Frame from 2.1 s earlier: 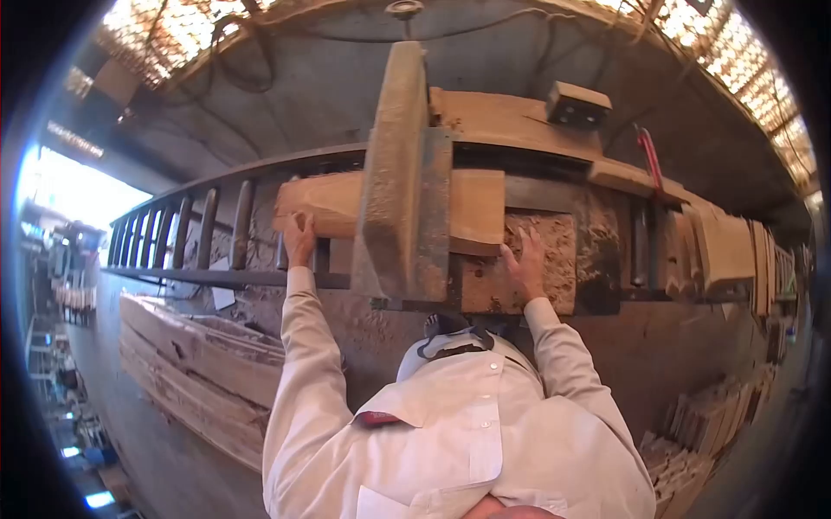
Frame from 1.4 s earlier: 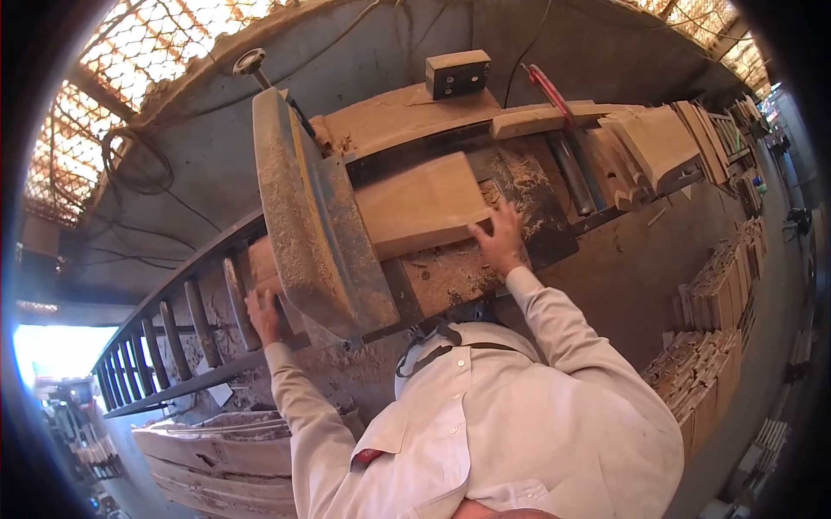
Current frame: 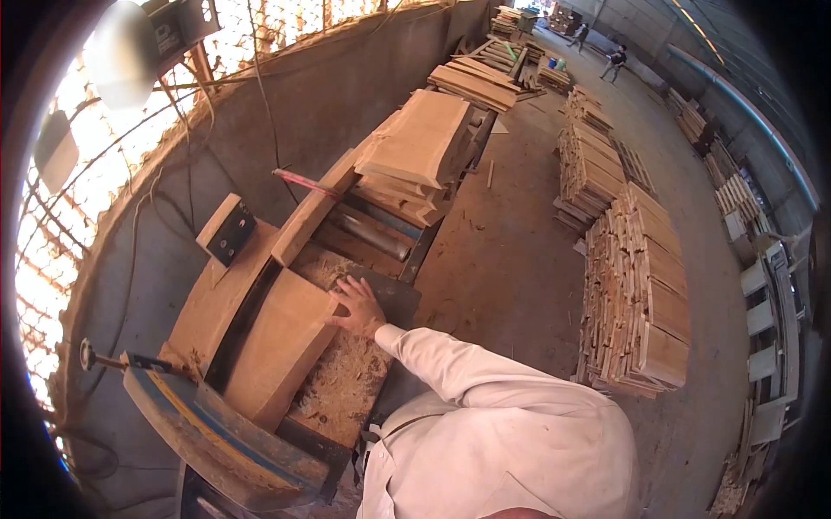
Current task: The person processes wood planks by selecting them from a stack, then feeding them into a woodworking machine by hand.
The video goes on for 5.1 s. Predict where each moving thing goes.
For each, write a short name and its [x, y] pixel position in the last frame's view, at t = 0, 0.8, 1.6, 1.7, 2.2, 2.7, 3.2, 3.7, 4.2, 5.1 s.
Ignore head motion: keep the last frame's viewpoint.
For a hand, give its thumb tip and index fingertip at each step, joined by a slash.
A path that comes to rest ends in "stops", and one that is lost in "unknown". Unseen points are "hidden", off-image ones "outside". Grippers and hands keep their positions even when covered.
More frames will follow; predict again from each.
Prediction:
wide tapered wood plank: [270, 357] [274, 354] [273, 371] [272, 360] [270, 343] [281, 331] [291, 320] [286, 349] [276, 358] [374, 204]
left hand: [297, 459]/[284, 458] [336, 440]/[324, 434] [386, 494]/[392, 495] [386, 497]/[393, 496] [396, 518]/[399, 517] [235, 477]/[236, 475] outside [420, 511]/[420, 511] [392, 511]/[394, 509] [417, 478]/[422, 482]
right hand: [327, 322]/[333, 290] [327, 322]/[331, 291] [322, 319]/[321, 306] [325, 317]/[327, 299] [320, 320]/[325, 292] [330, 314]/[334, 289] [318, 322]/[324, 293] [336, 340]/[337, 317] [307, 355]/[304, 367] [453, 138]/[437, 145]

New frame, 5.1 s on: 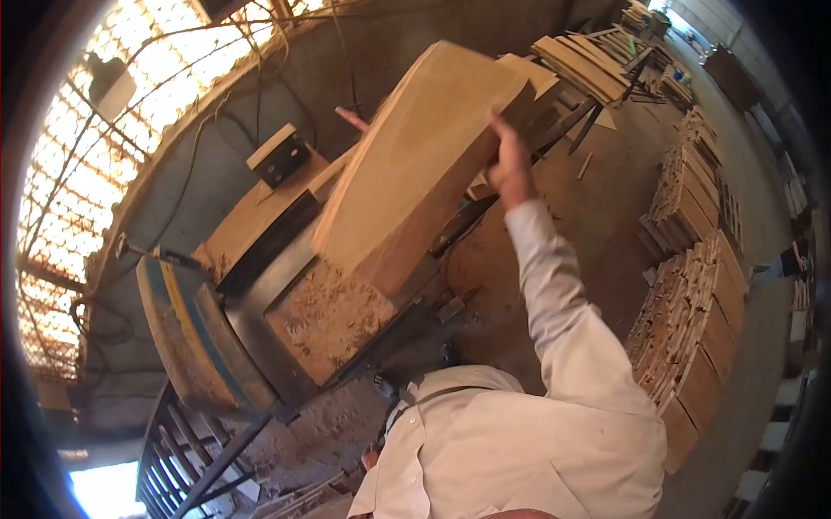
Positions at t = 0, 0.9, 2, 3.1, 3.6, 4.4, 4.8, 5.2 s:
wide tapered wood plank: [415, 162] [489, 95] [526, 84] [602, 97] [605, 85] [709, 153] [734, 217] [739, 243]
left hand: [375, 437]/[379, 443] [378, 398]/[374, 401] [488, 114]/[464, 87] [607, 146]/[604, 120] [624, 139]/[604, 115] [688, 160]/[681, 163] [716, 204]/[706, 203] [729, 225]/[719, 224]
right hand: [495, 109]/[483, 114] [501, 324]/[505, 324] [580, 413]/[575, 415] [624, 174]/[614, 174] [598, 109]/[581, 111] [701, 167]/[695, 172] [728, 213]/[724, 215] [733, 236]/[731, 239]

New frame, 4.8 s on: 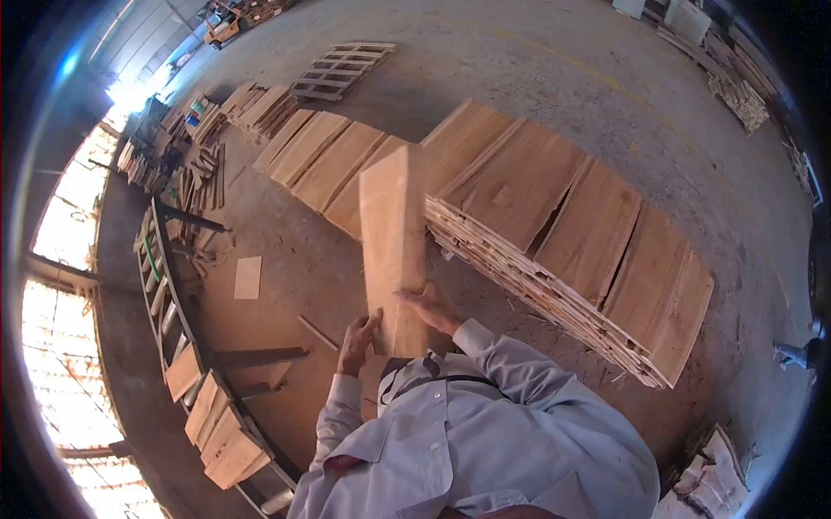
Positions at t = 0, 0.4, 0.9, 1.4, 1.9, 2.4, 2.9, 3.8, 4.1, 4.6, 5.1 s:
wide tapered wood plank: [393, 247] [435, 195] [451, 149] [457, 153] [463, 164] [466, 163] [455, 133] stops
left hand: [378, 313]/[377, 325] [400, 218]/[397, 232] [418, 149]/[403, 154] [419, 148]/[403, 150] [432, 147]/[417, 138] [436, 146]/[424, 137] [425, 194]/[424, 184] [461, 399]/[467, 394] [473, 413]/[479, 411] outside outside
right hand: [396, 297]/[396, 291] [426, 216]/[428, 212] [448, 161]/[451, 161] [499, 246]/[499, 245] [494, 283]/[492, 282] [470, 340]/[478, 335] [471, 368]/[473, 366] outside outside outside outside

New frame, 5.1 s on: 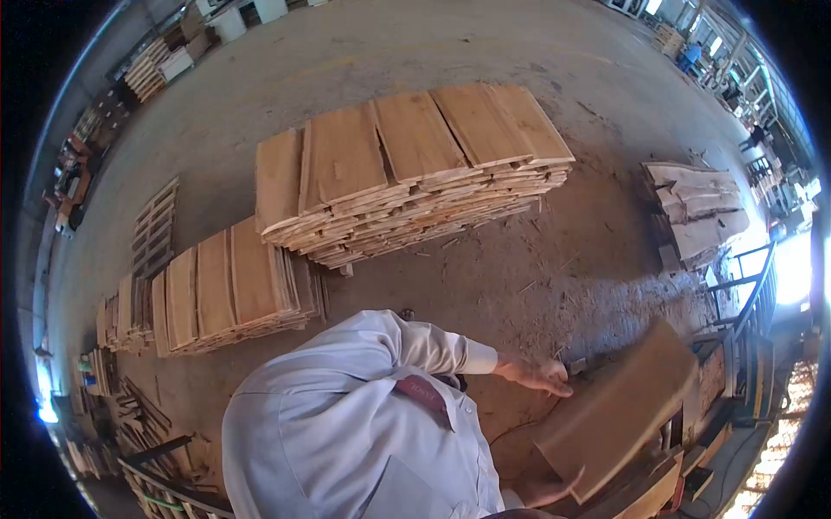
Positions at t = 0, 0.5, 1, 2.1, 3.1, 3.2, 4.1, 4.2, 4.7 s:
pale-edged wood plank: [617, 409] [400, 220] [287, 168] stops
left hand: [569, 396]/[562, 386] [375, 238]/[384, 236] [258, 170]/[265, 172] [274, 180]/[258, 170] [279, 202]/[258, 189] [279, 200]/[258, 186] [277, 222]/[263, 189] [277, 223]/[264, 190] [278, 223]/[266, 195]
right hand: [572, 470]/[581, 463] [423, 271]/[416, 267] [282, 192]/[279, 199] [292, 195]/[298, 183] [293, 209]/[290, 178] [294, 207]/[290, 178] [293, 198]/[295, 178] [294, 198]/[295, 179] [306, 214]/[305, 190]

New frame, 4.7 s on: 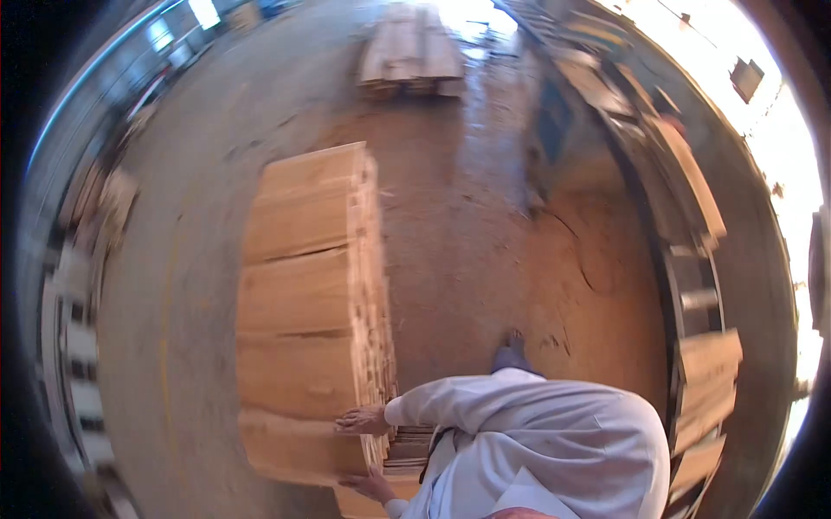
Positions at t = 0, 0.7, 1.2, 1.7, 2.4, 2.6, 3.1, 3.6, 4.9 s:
narrow live-edge wood plank: [688, 175] [696, 171] [697, 164] [652, 157] [401, 294] [323, 364] [282, 390] [282, 390] [292, 378]
left hand: [371, 465]/[336, 474] [469, 328]/[460, 333] [633, 203]/[624, 202] [636, 188]/[631, 186] [455, 336]/[447, 327] [387, 395]/[381, 389] [350, 417]/[351, 426] [357, 400]/[313, 404] [358, 395]/[318, 396]
right hand: [369, 433]/[341, 430] [713, 216]/[719, 226] [700, 212]/[696, 213] [664, 216]/[655, 212] [472, 273]/[455, 275] [388, 331]/[378, 335] [339, 360]/[342, 351] [352, 370]/[314, 372] [397, 331]/[376, 316]

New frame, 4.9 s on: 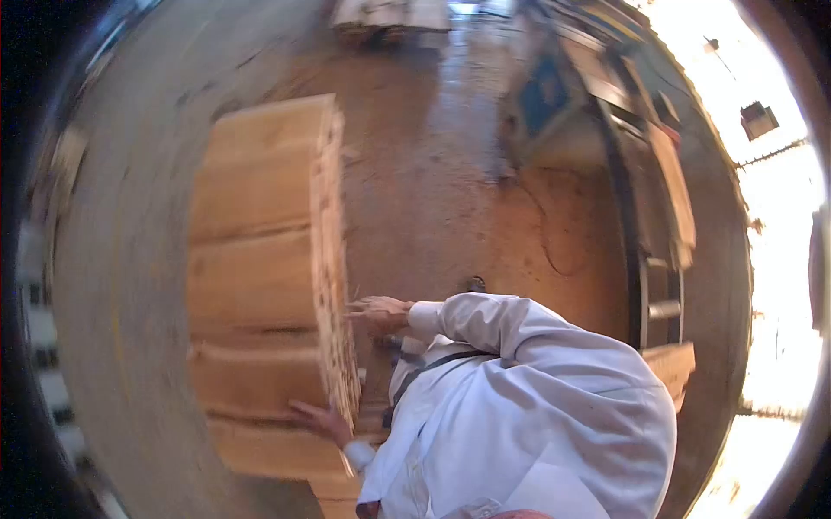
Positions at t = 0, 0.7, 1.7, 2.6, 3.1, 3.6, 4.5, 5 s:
wavy-edged wood plank: [670, 182] [665, 184] [657, 173] [286, 251] [243, 291] [243, 287] [239, 296] [239, 296]
left hand: [330, 397]/[289, 403] [503, 228]/[487, 208] [640, 183]/[640, 188] [357, 300]/[354, 287] [304, 311]/[312, 303] [307, 304]/[319, 297] [310, 321]/[317, 327] [357, 289]/[344, 294]
right hand: [370, 333]/[346, 316] [691, 224]/[697, 233] [663, 219]/[657, 214] [350, 219]/[337, 218] [286, 254]/[291, 241] [312, 254]/[273, 241] [304, 262]/[274, 257] [346, 240]/[329, 227]

